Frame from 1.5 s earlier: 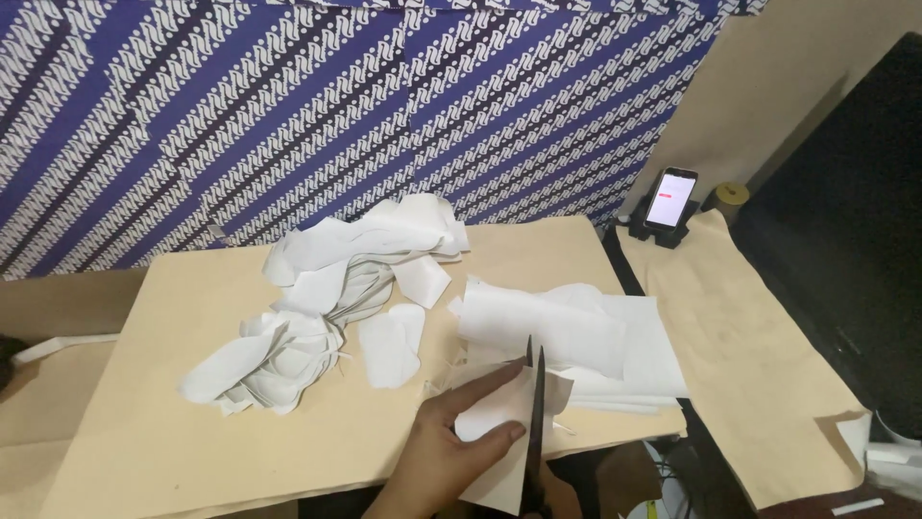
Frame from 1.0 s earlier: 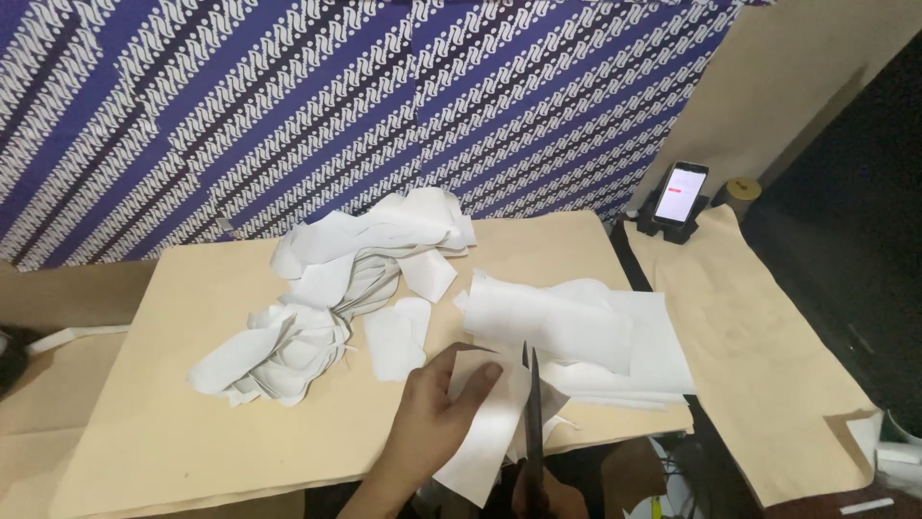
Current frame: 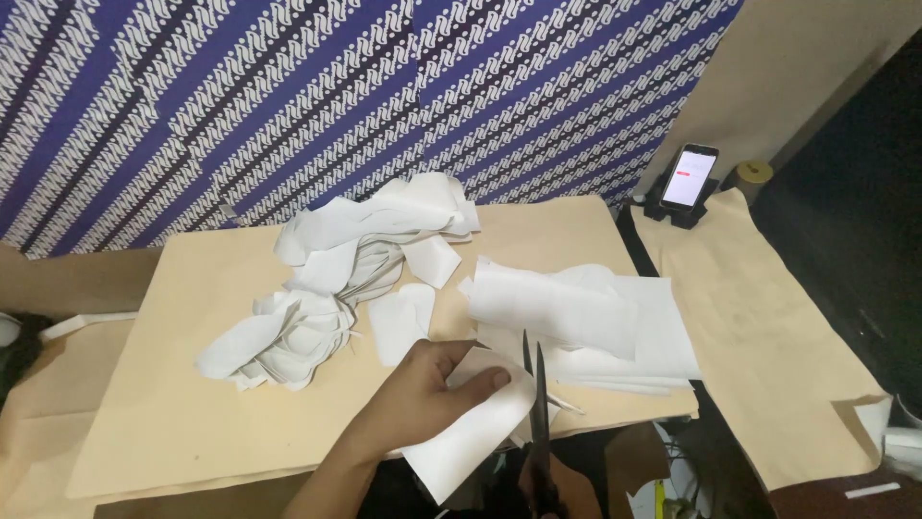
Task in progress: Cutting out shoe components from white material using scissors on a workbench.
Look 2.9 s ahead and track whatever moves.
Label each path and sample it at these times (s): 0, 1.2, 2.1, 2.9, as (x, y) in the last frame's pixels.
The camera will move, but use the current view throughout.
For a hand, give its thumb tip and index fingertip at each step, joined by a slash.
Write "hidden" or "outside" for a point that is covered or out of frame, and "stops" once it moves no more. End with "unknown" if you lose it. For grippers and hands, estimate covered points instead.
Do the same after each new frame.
small white material piece: (473, 422) (448, 395) (457, 377) (460, 366)
left hand: (504, 371)/(478, 395) (500, 371)/(503, 383) (503, 365)/(502, 367) (506, 368)/(510, 366)
right hand: (530, 474)/(526, 482) (472, 462)/(476, 439) (533, 491)/(516, 496) (527, 467)/(528, 491)

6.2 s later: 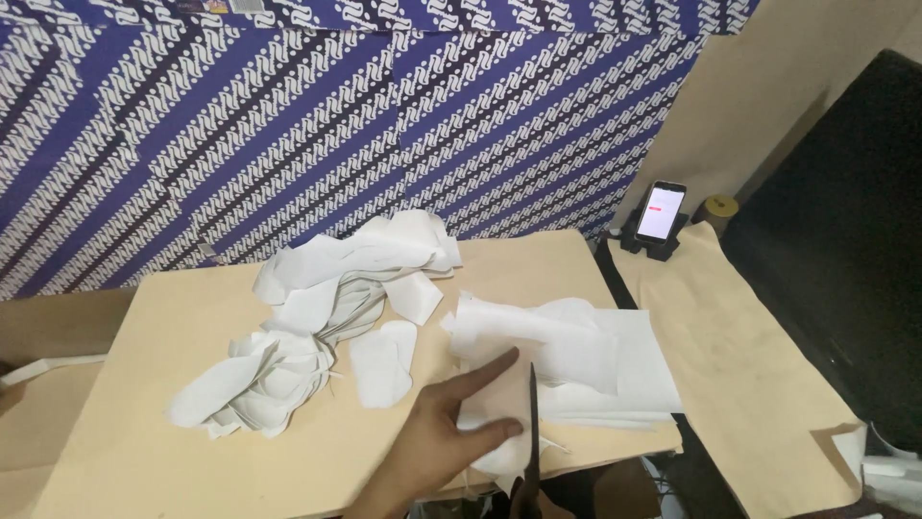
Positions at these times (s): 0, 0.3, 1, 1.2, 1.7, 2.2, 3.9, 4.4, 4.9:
large black scissors: hidden (542, 449) (520, 465) (520, 466) (521, 462) (533, 461) hidden (657, 444) (596, 419)
small white material piece: (498, 411) (509, 413) (450, 418) (454, 423) (455, 423) (451, 441) (378, 363) stops
white material sheet: (542, 339) (542, 339) (542, 339) (542, 339) (542, 339) (542, 339) (541, 339) (518, 412) (500, 403)
left hand: (519, 422)/(512, 354) (529, 430)/(527, 363) (440, 413)/(494, 414) (444, 420)/(502, 421) (447, 422)/(502, 421) (454, 438)/(492, 431) (493, 323)/(484, 313) (419, 431)/(423, 388) (476, 409)/(483, 391)

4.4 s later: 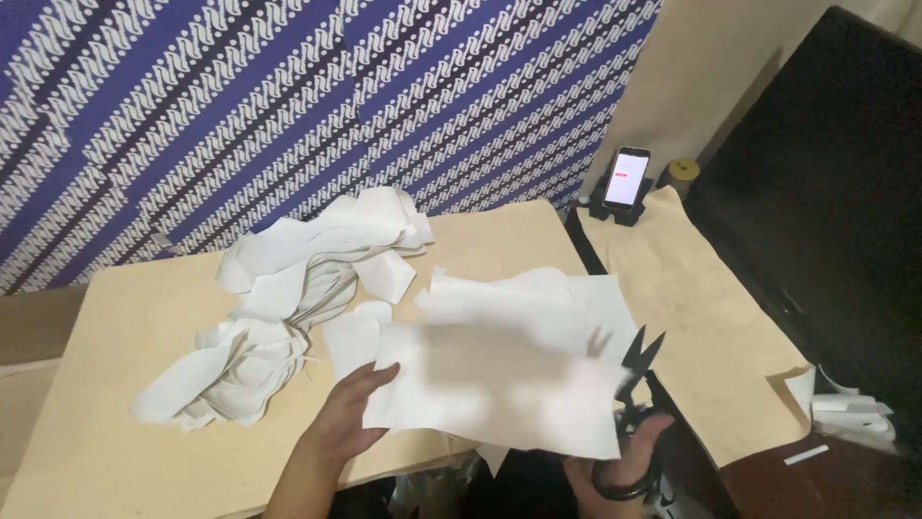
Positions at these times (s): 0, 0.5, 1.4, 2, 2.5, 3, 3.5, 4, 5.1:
large black scissors: (627, 404) (566, 386) (581, 396) (599, 397) (575, 399) (577, 409) (604, 417) (511, 441) (501, 432)
white material sheet: (493, 386) (474, 378) (470, 358) (468, 353) (476, 373) (480, 378) (482, 365) (412, 322) (436, 342)
left hand: (397, 413)/(400, 370) (451, 387)/(457, 369) (485, 384)/(474, 374) (364, 395)/(364, 383) (319, 440)/(341, 442) (462, 385)/(467, 357) (491, 394)/(470, 353) (454, 350)/(431, 325) (473, 374)/(445, 350)
right hand: (657, 409)/(599, 391) (508, 399)/(509, 377) (530, 396)/(533, 413) (544, 387)/(561, 401) (528, 389)/(543, 411) (518, 410)/(522, 423) (538, 411)/(538, 461) (508, 486)/(492, 470) (495, 468)/(483, 445)

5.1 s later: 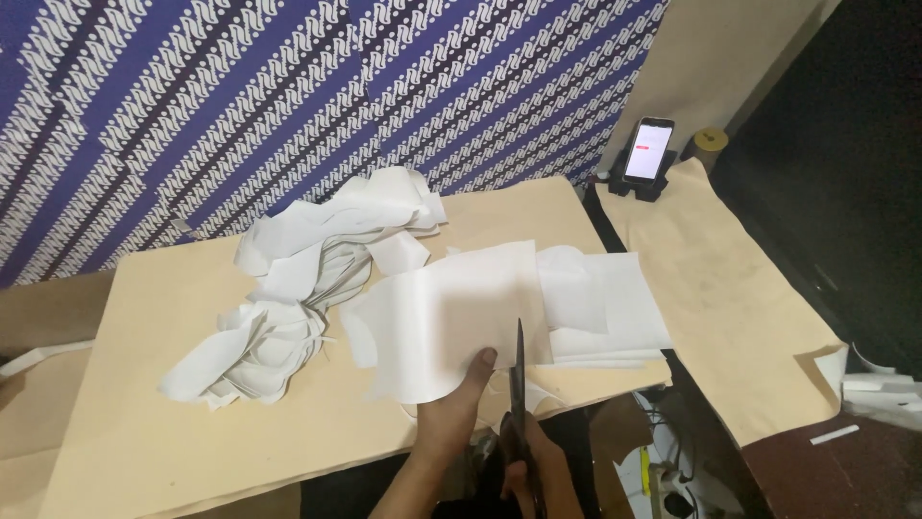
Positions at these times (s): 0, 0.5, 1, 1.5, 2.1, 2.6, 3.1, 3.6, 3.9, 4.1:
large black scissors: (519, 408) (521, 407) (523, 405) (522, 396) (527, 400) (526, 401) (530, 401) (534, 399) (536, 393) (539, 391)
white material sheet: (452, 319) (455, 319) (456, 318) (459, 318) (468, 346) (467, 347) (469, 354) stops
left hand: (491, 350)/(462, 327) (495, 352)/(467, 323) (495, 351)/(470, 325) (496, 349)/(472, 324) (503, 368)/(477, 347) (502, 374)/(480, 359) (505, 380)/(481, 364) (507, 389)/(481, 374) (503, 390)/(479, 368) (502, 389)/(488, 367)
right hand: (513, 443)/(501, 420) (522, 434)/(506, 421) (503, 431)/(501, 440) (507, 437)/(507, 461) (519, 439)/(517, 406) (513, 433)/(497, 439) (515, 428)/(504, 422) (525, 422)/(511, 419) (520, 430)/(523, 412) (521, 435)/(536, 406)

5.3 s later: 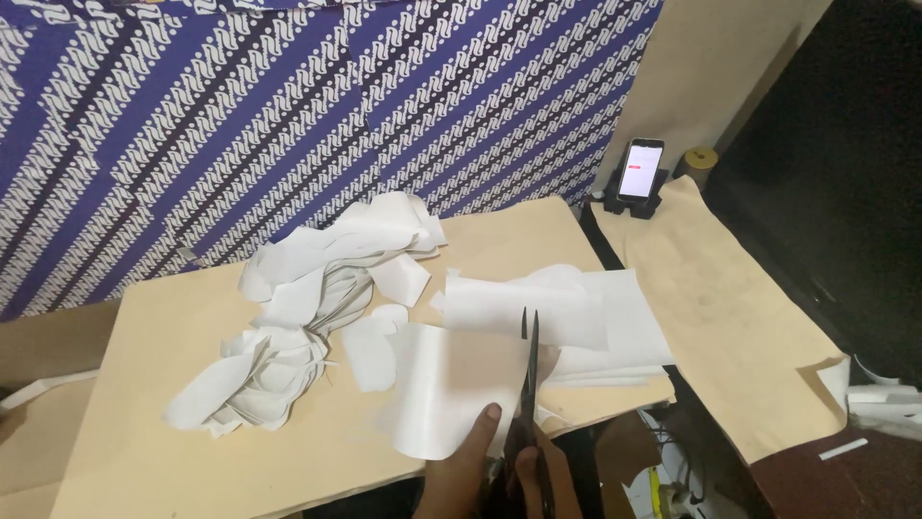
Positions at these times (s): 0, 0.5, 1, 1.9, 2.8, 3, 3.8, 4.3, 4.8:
large black scissors: (526, 415) (522, 421) (511, 421) (517, 417) (522, 435) (523, 433) (528, 426) (533, 428) (529, 435)
white material sheet: (458, 389) (457, 382) (452, 366) (442, 374) (440, 347) (449, 353) (467, 357) (479, 365) (476, 360)
left hand: (495, 405)/(463, 388) (485, 434)/(476, 416) (485, 383)/(478, 361) (475, 401)/(472, 384) (456, 396)/(451, 341) (462, 405)/(465, 357) (457, 383)/(439, 320) (477, 390)/(469, 334) (471, 385)/(472, 326)
right hand: (498, 453)/(507, 425) (532, 458)/(520, 468) (509, 465)/(484, 446) (518, 465)/(497, 458) (523, 477)/(521, 489) (522, 464)/(516, 492) (534, 460)/(536, 479) (539, 471)/(514, 458) (538, 480)/(518, 512)

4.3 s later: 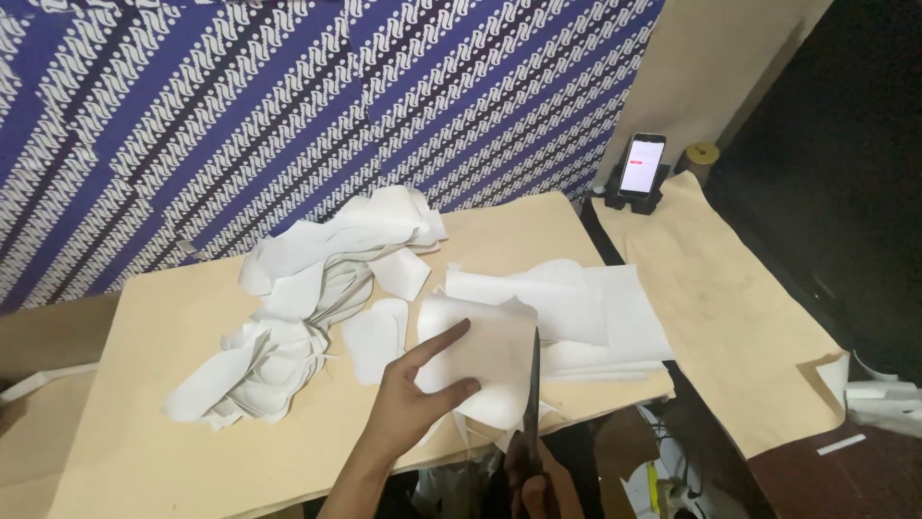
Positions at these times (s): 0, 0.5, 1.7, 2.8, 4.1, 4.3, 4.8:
large black scissors: (532, 421) (528, 428) (503, 431) (501, 440) (500, 426) (498, 424) (488, 419)
white material sheet: (478, 358) (475, 353) (455, 352) (472, 376) (472, 386) (468, 386) (434, 383)
left hand: (476, 382)/(468, 327) (470, 377)/(472, 319) (480, 384)/(468, 323) (477, 398)/(480, 326) (480, 413)/(479, 323) (478, 410)/(477, 321) (451, 369)/(454, 316)
right hand: (538, 463)/(512, 451) (537, 472)/(517, 504) (509, 481)/(498, 500) (498, 459)/(489, 469) (496, 452)/(480, 437) (484, 450)/(482, 459) (485, 452)/(475, 451)

